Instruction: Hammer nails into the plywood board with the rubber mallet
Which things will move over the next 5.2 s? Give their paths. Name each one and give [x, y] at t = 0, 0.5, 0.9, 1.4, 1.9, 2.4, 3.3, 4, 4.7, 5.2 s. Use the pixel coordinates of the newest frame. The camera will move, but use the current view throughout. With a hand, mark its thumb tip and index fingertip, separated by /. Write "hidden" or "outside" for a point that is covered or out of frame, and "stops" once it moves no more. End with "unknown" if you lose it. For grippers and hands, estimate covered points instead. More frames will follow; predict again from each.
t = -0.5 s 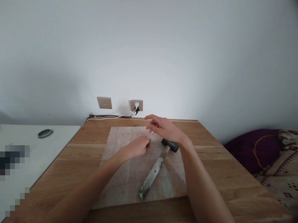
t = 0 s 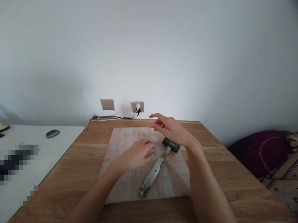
rubber mallet with white handle: [159, 164] [159, 164] [159, 164] [159, 164] [159, 164] [159, 164] [191, 176] [190, 175] [194, 174] [194, 173]
plywood board: [143, 162] [143, 161] [129, 158] [108, 156] [125, 155] [148, 165] stops
bunch of small nails: [152, 152] [163, 153] stops
left hand: [153, 156]/[156, 156] [118, 187]/[123, 182] [97, 182]/[101, 173] [61, 181]/[63, 172] unknown
right hand: [153, 125]/[148, 119] [187, 173]/[184, 165] [168, 185]/[165, 173] [140, 191]/[138, 173] [162, 188]/[159, 177] [188, 185]/[185, 173] [189, 180]/[192, 163] [196, 190]/[187, 164] [193, 178]/[190, 164] [193, 179]/[191, 164]

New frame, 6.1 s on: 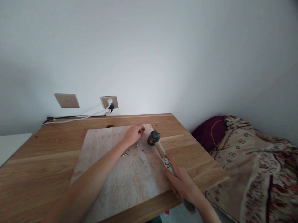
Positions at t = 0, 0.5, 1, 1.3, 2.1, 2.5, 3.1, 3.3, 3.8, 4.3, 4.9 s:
rubber mallet with white handle: [167, 163] [162, 151] [158, 149] [159, 148] [163, 155] [163, 155] [163, 154] [163, 154] [157, 149] [152, 149] [165, 161]
left hand: [142, 132]/[144, 131] [142, 133]/[145, 127] [140, 133]/[144, 127] [141, 132]/[145, 127] [135, 148]/[137, 151] [138, 145]/[142, 146] [136, 132]/[139, 132] [137, 132]/[140, 132] [135, 133]/[139, 129] [133, 134]/[138, 127] [143, 152]/[144, 154]
right hand: [165, 167]/[163, 155] [158, 152]/[156, 145] [155, 150]/[153, 142] [155, 150]/[153, 142] [159, 155]/[157, 149] [159, 155]/[158, 149] [159, 155]/[158, 148] [159, 155]/[158, 149] [153, 150]/[151, 144] [149, 150]/[147, 144] [161, 161]/[160, 153]

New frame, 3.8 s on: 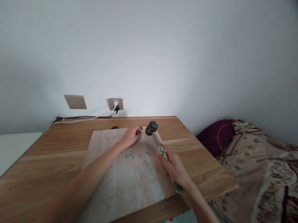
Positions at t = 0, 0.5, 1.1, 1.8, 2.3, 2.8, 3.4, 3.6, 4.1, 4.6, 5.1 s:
rubber mallet with white handle: [162, 152] [157, 152] [170, 164] [170, 164] [160, 157] [151, 150] [156, 152] [168, 158] [170, 165] [162, 160] [157, 159]
small metal nail: hidden hidden hidden hidden hidden hidden hidden hidden [140, 134] [130, 132] [130, 132]
left hand: [139, 135]/[143, 131] [138, 136]/[142, 129] [148, 154]/[149, 157] [135, 135]/[137, 135] [135, 136]/[138, 132] [133, 136]/[137, 130] [134, 137]/[137, 133] [146, 152]/[148, 152] [138, 137]/[142, 137] [129, 135]/[131, 134] [128, 136]/[130, 136]
right hand: [158, 153]/[156, 147] [154, 153]/[152, 146] [166, 165]/[165, 156] [166, 164]/[165, 157] unknown

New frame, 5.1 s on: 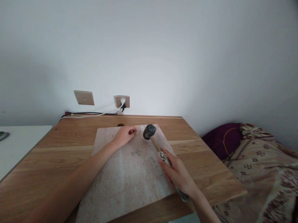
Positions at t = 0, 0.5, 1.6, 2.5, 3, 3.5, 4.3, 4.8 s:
rubber mallet with white handle: [163, 158] [151, 148] [173, 163] [173, 165] [172, 164] [146, 148] [163, 163] [163, 163]
left hand: [134, 133]/[136, 134] [133, 133]/[136, 128] [150, 156]/[154, 158] [129, 132]/[130, 132] [129, 134]/[130, 134] [128, 134]/[130, 130] [140, 152]/[141, 157] [125, 134]/[127, 134]
right hand: [159, 158]/[158, 149] [148, 150]/[145, 142] [168, 162]/[166, 153] [170, 165]/[169, 156] [168, 165]/[167, 156] [142, 151]/[141, 142] [161, 164]/[157, 154] [160, 164]/[157, 155]

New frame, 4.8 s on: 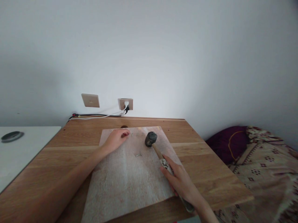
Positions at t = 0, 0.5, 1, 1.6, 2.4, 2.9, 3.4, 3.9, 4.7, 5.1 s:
rubber mallet with white handle: [165, 165] [161, 165] [137, 152] [148, 158] [164, 166] [155, 163] [127, 153] [129, 153] [161, 166] [161, 166]
left hand: [128, 135]/[130, 135] [128, 136]/[129, 136] [125, 137]/[129, 131] [126, 139]/[131, 135] [121, 135]/[123, 134] [123, 136]/[124, 136] [121, 137]/[124, 131] [121, 137]/[124, 131] [139, 152]/[145, 153] [134, 147]/[137, 149]
right hand: [162, 166]/[159, 156] [159, 166]/[156, 157] [139, 154]/[137, 145] [148, 158]/[147, 149] [162, 165]/[161, 156] [155, 162]/[154, 153] [133, 154]/[131, 146] [134, 154]/[133, 145] [160, 166]/[158, 156] [161, 166]/[159, 156]

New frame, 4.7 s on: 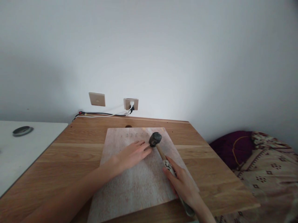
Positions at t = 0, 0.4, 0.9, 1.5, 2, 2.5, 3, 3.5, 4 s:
rubber mallet with white handle: [168, 167] [168, 166] [165, 167] [128, 153] [155, 175] [158, 177] [222, 172] stops
plywood board: [139, 165] [139, 165] [139, 165] [139, 165] [139, 165] [139, 165] [144, 165] [187, 157] [178, 159]
small metal nail: hidden [143, 143] [122, 134] [120, 133] [122, 135] hidden hidden hidden hidden
left hand: [144, 151]/[150, 153] [139, 147]/[142, 149] [122, 136]/[124, 136] [119, 137]/[122, 133] [122, 137]/[124, 132] [120, 136]/[121, 130] [123, 153]/[123, 145] [172, 161]/[169, 153] [159, 159]/[158, 154]
right hand: [165, 167]/[162, 157] [166, 167]/[163, 157] [163, 167]/[162, 158] [132, 154]/[131, 146] [155, 163]/[152, 158] [151, 165]/[149, 169] [183, 176]/[182, 165] [228, 176]/[224, 167] [218, 180]/[212, 173]

